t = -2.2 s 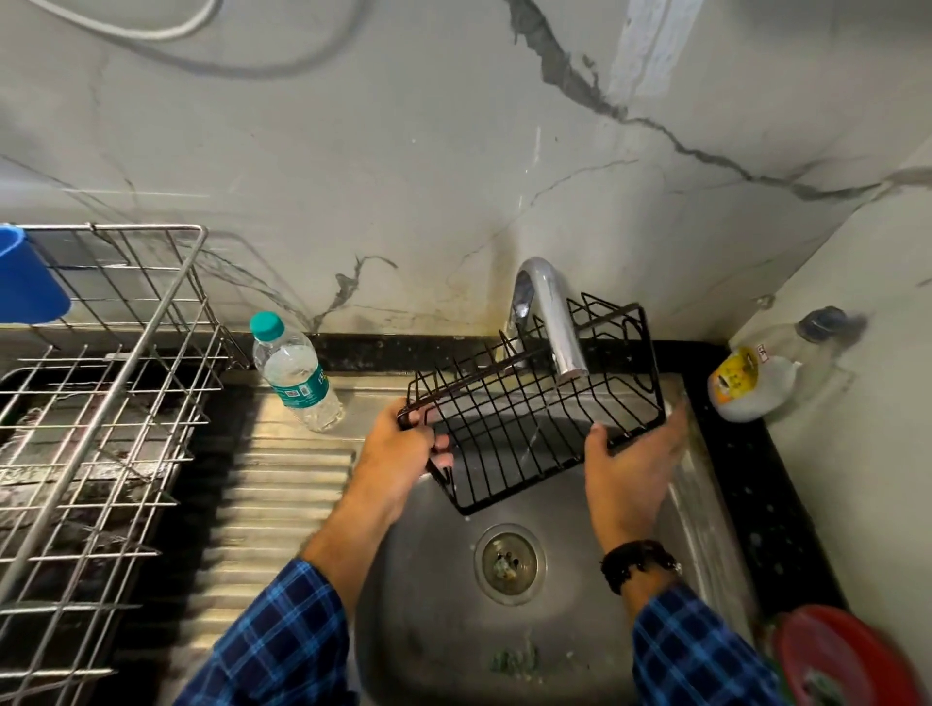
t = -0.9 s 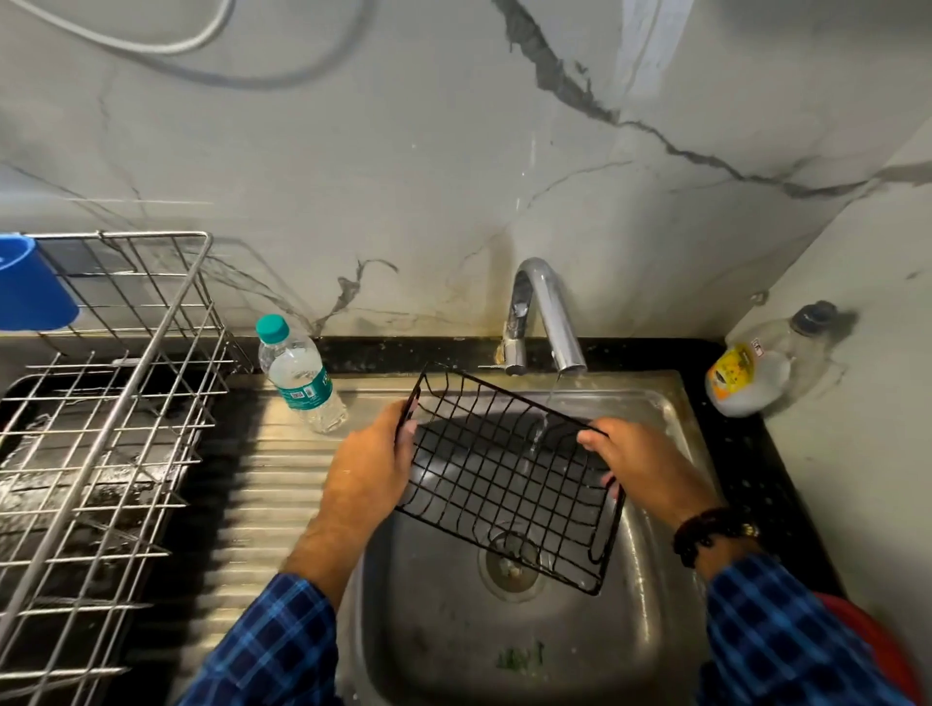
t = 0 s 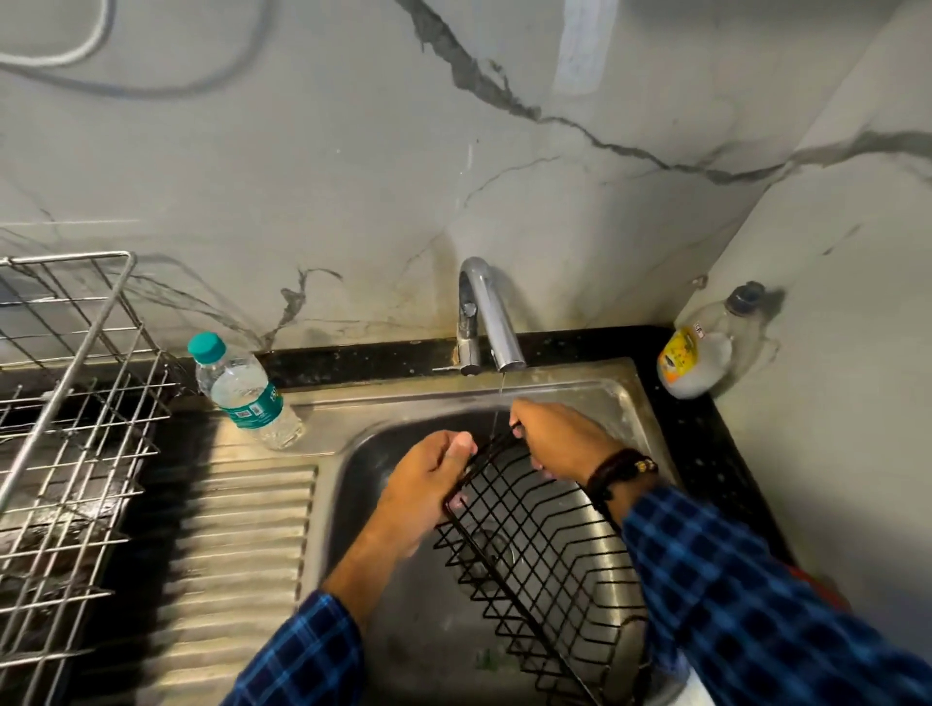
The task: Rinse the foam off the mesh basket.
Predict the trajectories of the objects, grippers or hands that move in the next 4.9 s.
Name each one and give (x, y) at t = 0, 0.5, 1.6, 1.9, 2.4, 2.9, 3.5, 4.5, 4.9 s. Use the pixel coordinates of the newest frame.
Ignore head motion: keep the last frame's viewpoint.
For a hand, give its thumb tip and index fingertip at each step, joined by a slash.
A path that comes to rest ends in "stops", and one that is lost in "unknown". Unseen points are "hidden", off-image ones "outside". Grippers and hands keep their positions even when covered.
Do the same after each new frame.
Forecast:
black wire mesh basket: (550, 560) (526, 526) (416, 453) (411, 473) (523, 473) (554, 491) (537, 469) (466, 433) (435, 447)
left hand: (470, 437)/(483, 454) (457, 457)/(452, 491) (303, 435)/(342, 475) (282, 464)/(332, 502) (412, 455)/(426, 445) (417, 406)/(455, 427) (442, 435)/(452, 442) (377, 457)/(411, 464) (334, 471)/(362, 497)
right hand: (521, 418)/(517, 438) (464, 409)/(467, 420) (522, 438)/(504, 450) (504, 411)/(496, 428) (626, 425)/(618, 406) (677, 449)/(643, 464) (649, 440)/(624, 448) (560, 440)/(548, 423) (527, 462)/(527, 431)

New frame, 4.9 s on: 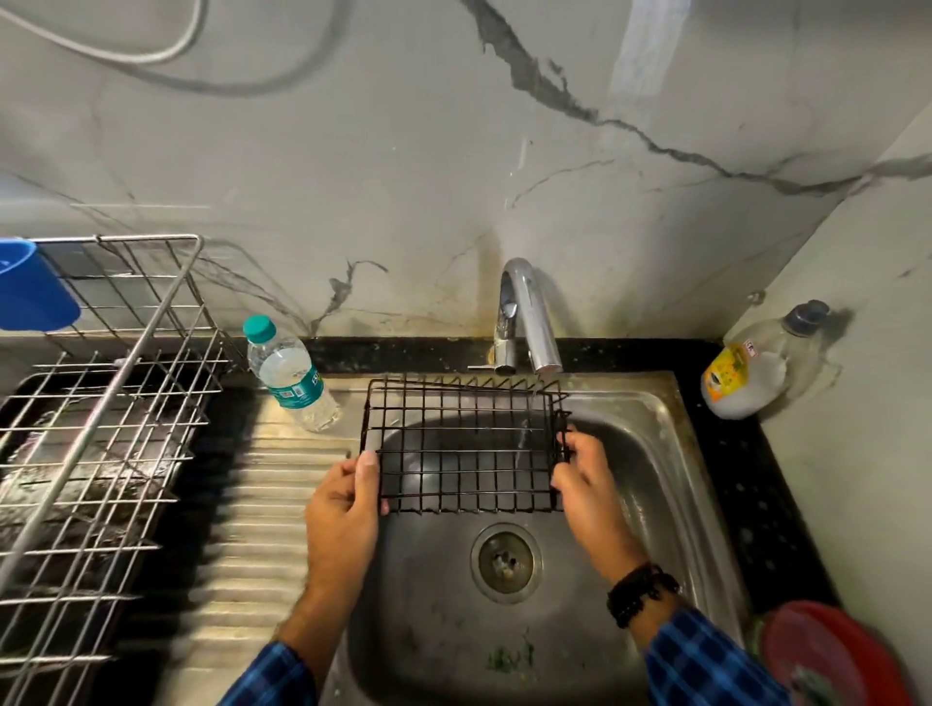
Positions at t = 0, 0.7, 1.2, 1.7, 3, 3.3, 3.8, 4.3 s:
black wire mesh basket: (465, 444) (562, 450) (563, 480) (575, 447) (471, 433) (467, 460) (499, 476) (511, 500)
left hand: (367, 457)/(391, 485) (444, 448)/(461, 454) (516, 415)/(521, 438) (515, 361)/(514, 415) (345, 435)/(371, 454) (359, 465)/(386, 485) (388, 489)/(431, 519) (405, 474)/(430, 515)
right hand: (556, 468)/(558, 437) (459, 409)/(486, 361) (530, 418)/(525, 387) (583, 450)/(607, 410) (549, 438)/(568, 411) (545, 390)/(566, 353) (430, 498)/(441, 464) (542, 410)/(564, 411)

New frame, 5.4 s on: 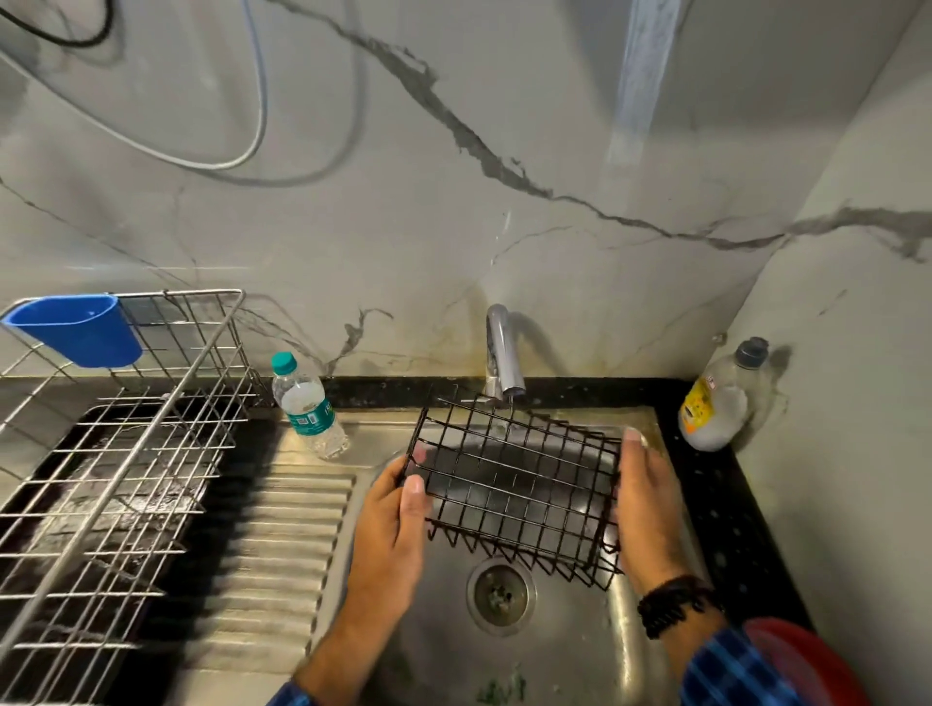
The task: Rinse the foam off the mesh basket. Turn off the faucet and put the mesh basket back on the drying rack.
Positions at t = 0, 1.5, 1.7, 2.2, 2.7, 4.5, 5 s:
black wire mesh basket: (517, 488) (422, 604) (424, 596) (453, 589) (517, 597) (383, 640) outside
left hand: (412, 475)/(437, 460) (268, 526)/(322, 551) (327, 565)/(325, 519) (331, 555)/(338, 515) (414, 499)/(410, 517) (143, 566)/(208, 566) outside
right hand: (631, 434)/(612, 469) (586, 630)/(596, 648) (607, 636)/(577, 652) (602, 664)/(574, 682) (641, 621)/(636, 654) unknown

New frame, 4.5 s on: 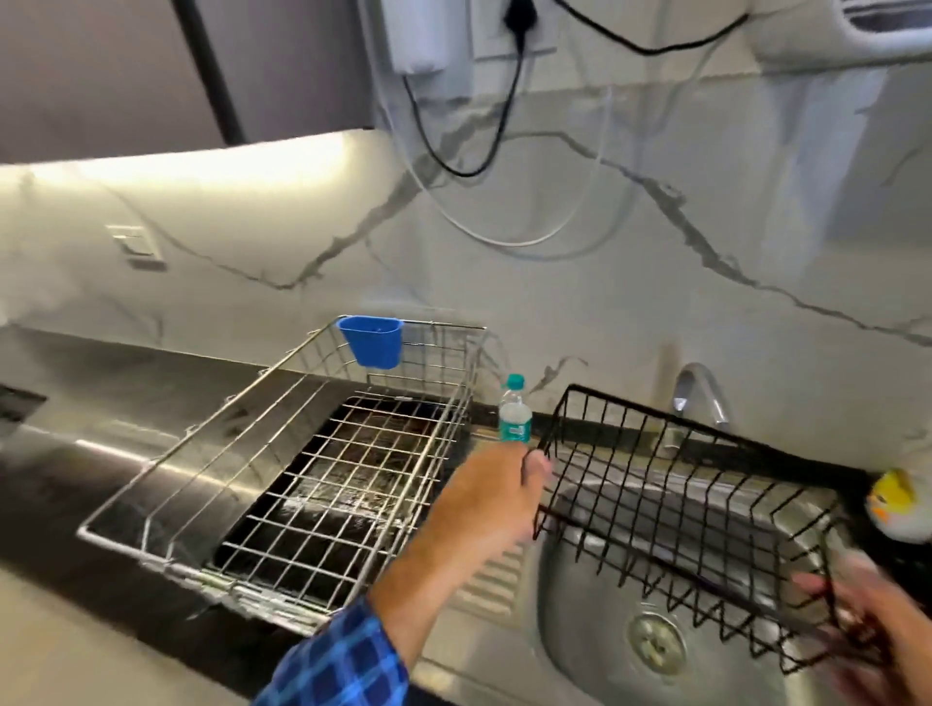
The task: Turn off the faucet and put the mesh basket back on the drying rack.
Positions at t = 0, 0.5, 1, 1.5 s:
black wire mesh basket: (692, 524) (340, 416) (315, 438) (301, 464)
left hand: (540, 449)/(551, 469) (235, 385)/(255, 407) (247, 446)/(256, 447) (247, 453)/(252, 457)

